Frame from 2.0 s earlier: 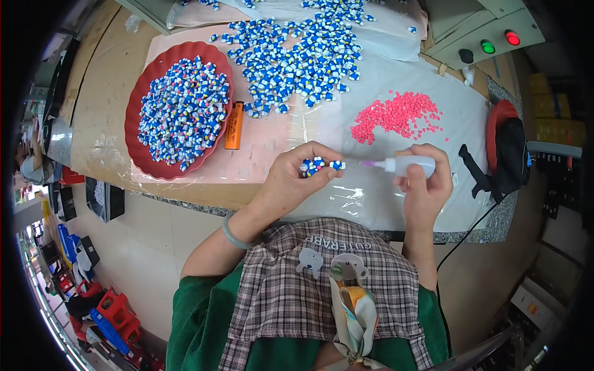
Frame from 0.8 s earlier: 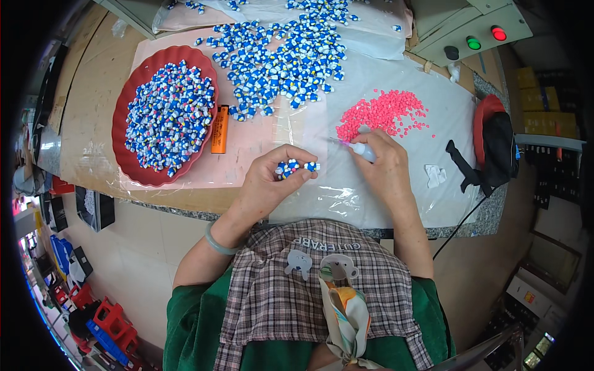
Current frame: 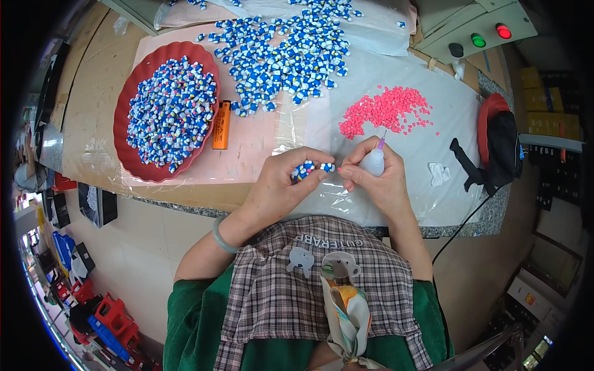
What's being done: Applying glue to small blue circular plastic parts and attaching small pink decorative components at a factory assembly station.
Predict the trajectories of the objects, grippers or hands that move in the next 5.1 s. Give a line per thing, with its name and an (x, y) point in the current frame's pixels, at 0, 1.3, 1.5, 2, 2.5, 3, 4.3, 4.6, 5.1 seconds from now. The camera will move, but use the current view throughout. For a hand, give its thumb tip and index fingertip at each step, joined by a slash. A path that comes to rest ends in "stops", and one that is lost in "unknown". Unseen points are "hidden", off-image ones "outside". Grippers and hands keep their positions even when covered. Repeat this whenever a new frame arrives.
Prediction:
glue bottle with purple nozzle: (374, 160) (376, 163) (379, 164) (376, 164) (400, 162) (390, 174) (391, 146) (375, 139) (377, 140)
small blue and white plastic part: hidden hidden hidden (296, 134) (332, 161) stops
left hand: (323, 174)/(327, 163) (223, 113)/(229, 97) (268, 120)/(273, 105) (294, 140)/(307, 129) (324, 163)/(331, 154) stops
right hand: (343, 169)/(354, 160) (355, 160)/(359, 156) (356, 162)/(362, 158) (372, 166)/(377, 148) (396, 159)/(402, 140) (386, 172)/(398, 143) (378, 147)/(387, 134) (369, 138)/(373, 128) (370, 141)/(373, 133)

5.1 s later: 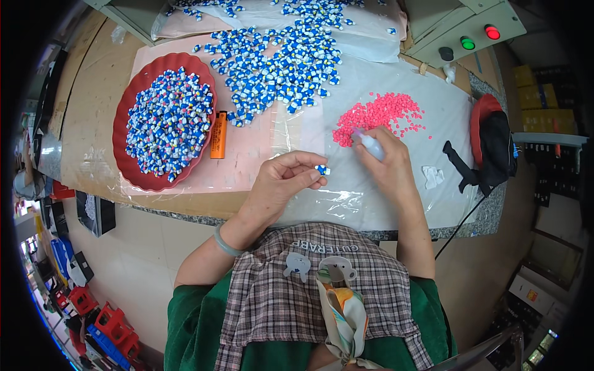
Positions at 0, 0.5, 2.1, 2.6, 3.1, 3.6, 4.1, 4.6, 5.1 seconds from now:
glue bottle with purple nozzle: (371, 146) (366, 169) (374, 162) (391, 162) (384, 174) (379, 177) (388, 151) (362, 151) (367, 158)
small blue and white plastic part: (323, 170) (328, 173) (276, 124) (287, 149) (298, 176) (298, 177) (287, 173) stops
small blue and white plastic part: hidden hidden (299, 115) (324, 163) (326, 165) (326, 166) (313, 163) stops
left hand: (317, 173)/(324, 161) (324, 179)/(327, 166) (295, 119)/(297, 111) (316, 162)/(328, 157) (323, 174)/(329, 160) (323, 174)/(330, 159) (311, 171)/(317, 157) stops
right hand: (364, 147)/(367, 139) (340, 175)/(349, 167) (359, 162)/(365, 156) (385, 162)/(390, 144) (383, 174)/(394, 148) (367, 179)/(385, 152) (375, 155)/(385, 141) (356, 149)/(360, 142) (350, 160)/(352, 158)

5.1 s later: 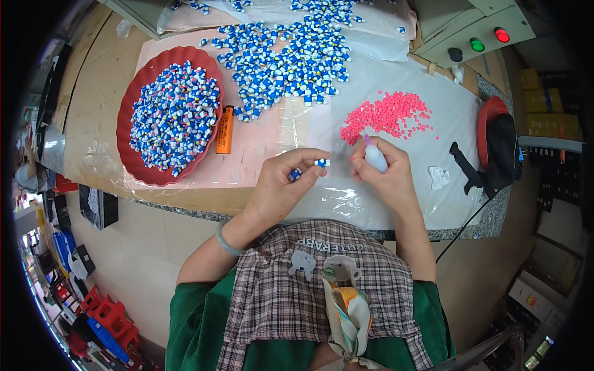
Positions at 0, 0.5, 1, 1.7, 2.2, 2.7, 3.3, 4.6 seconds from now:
glue bottle with purple nozzle: (375, 157) (359, 167) (357, 166) (374, 165) (397, 158) (400, 169) (388, 176) (370, 140)
small blue and white plastic part: (294, 174) (298, 173) (302, 172) (301, 170) (301, 168) (303, 167) (305, 172) (300, 170)
small blue and white plastic part: (322, 162) (328, 166) (326, 161) hidden hidden (304, 162) (307, 165) (302, 164)
small blue and white plastic part: hidden hidden hidden hidden (320, 152) (333, 161) (334, 164) (328, 163)
left hand: (319, 171)/(325, 157) (326, 173)/(333, 160) (323, 165)/(329, 158) (320, 108)/(323, 99) (314, 151)/(326, 145) (330, 171)/(335, 158) (332, 174)/(334, 161) (324, 171)/(330, 159)
right hand: (357, 158)/(360, 156) (337, 170)/(345, 162) (337, 164)/(347, 153) (352, 163)/(358, 159) (394, 158)/(394, 144) (402, 166)/(408, 141) (380, 177)/(398, 148) (369, 143)/(367, 130)

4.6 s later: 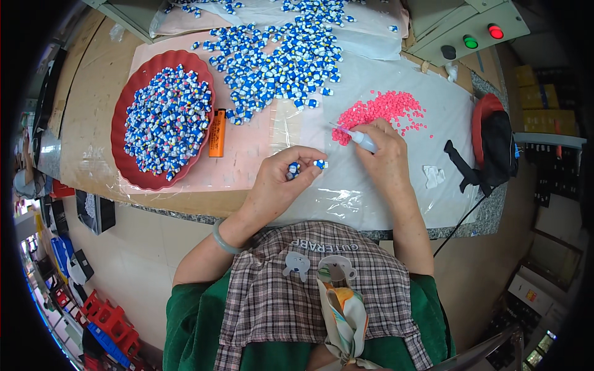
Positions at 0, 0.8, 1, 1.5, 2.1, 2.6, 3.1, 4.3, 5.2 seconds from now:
glue bottle with purple nozzle: (363, 140) (370, 163) (359, 167) (363, 165) (352, 171) (349, 173) (360, 159) (367, 162) (351, 170)
small blue and white plastic part: (292, 172) (295, 174) (300, 177) (293, 169) (295, 172) (297, 174) (297, 174) (278, 169) hidden
small blue and white plastic part: (320, 164) (322, 164) (324, 167) (319, 159) (323, 161) (325, 164) (326, 166) (306, 157) (324, 172)
left hand: (316, 172)/(322, 160) (317, 170)/(323, 157) (321, 173)/(326, 158) (316, 165)/(321, 152) (321, 169)/(325, 153) (321, 170)/(327, 158) (321, 169)/(326, 156) (302, 163)/(307, 149) (323, 177)/(327, 165)
right hand: (362, 143)/(359, 130) (347, 166)/(353, 162) (339, 171)/(343, 167) (339, 165)/(345, 157) (331, 167)/(335, 158) (338, 170)/(339, 162) (337, 163)/(341, 156) (346, 163)/(348, 157) (331, 175)/(338, 163)

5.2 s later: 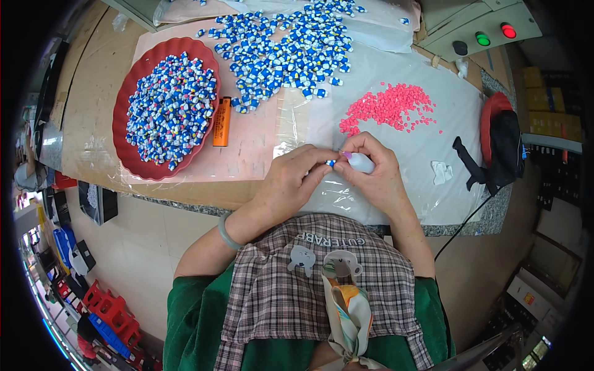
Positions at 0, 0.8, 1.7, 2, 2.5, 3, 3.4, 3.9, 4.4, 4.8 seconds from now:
glue bottle with purple nozzle: (359, 162) (379, 153) (443, 171) (419, 173) (389, 163) (389, 166) (373, 168) (367, 178) stops
crumpled white tissue: (441, 172) (441, 172) (436, 176) (389, 156) (363, 165) (353, 162) (346, 159) (346, 170) (333, 160) (348, 182)
small blue and white plastic part: hidden hidden hidden (348, 162) (320, 153) (320, 152) (319, 153) (317, 154) (300, 138) (317, 162)
small blue and white plastic part: (331, 163) (321, 155) hidden hidden hidden hidden hidden hidden hidden hidden
left hand: (330, 169)/(336, 157) (319, 147)/(329, 146) (341, 141)/(351, 141) (369, 167)/(375, 159) (345, 155)/(349, 142) (341, 157)/(337, 156) (338, 147)/(340, 146) (343, 156)/(344, 149) (322, 142)/(324, 140) (342, 171)/(342, 166)
right hand: (339, 167)/(346, 155) (354, 157)/(359, 146) (440, 169)/(446, 164) (404, 163)/(408, 163) (378, 163)/(383, 157) (372, 167)/(379, 153) (366, 168)/(364, 161) (359, 173)/(352, 171) (362, 182)/(355, 189) (357, 182)/(351, 186)

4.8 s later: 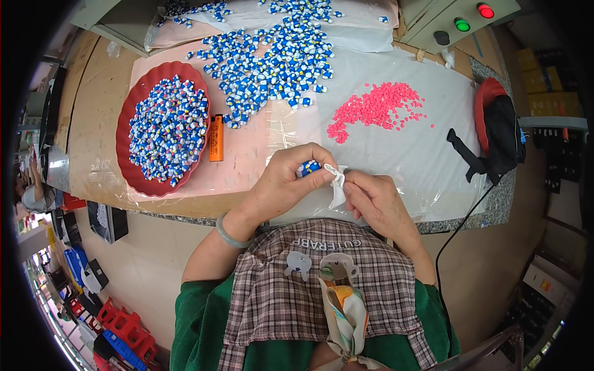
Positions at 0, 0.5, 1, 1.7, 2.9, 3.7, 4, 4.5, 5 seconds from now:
glue bottle with purple nozzle: (353, 181) (353, 181) (417, 168) (430, 158) (388, 160) (381, 170) (378, 171) (400, 145) (361, 145)
crumpled white tissue: (336, 185) (315, 158) (396, 158) hidden hidden (426, 158) stops
small blue and white plastic part: (306, 169) (277, 147) (299, 152) hidden (293, 172) (294, 172) (295, 172) (288, 171) (288, 173)
small blue and white plastic part: hidden hidden hidden (307, 112) (326, 163) (327, 164) (326, 164) (319, 162) (318, 165)
left hand: (331, 175)/(331, 170) (303, 148)/(304, 143) (324, 149)/(330, 134) (304, 117)/(302, 110) (322, 171)/(329, 155) (324, 171)/(331, 155) (324, 170)/(331, 156) (316, 168)/(324, 155) (314, 172)/(322, 158)
right hand: (348, 184)/(343, 189) (354, 186)/(349, 191) (399, 161)/(404, 159) (423, 157)/(427, 144) (385, 159)/(394, 130) (380, 170)/(391, 137) (369, 173)/(385, 142) (390, 149)/(400, 132) (354, 143)/(358, 134)

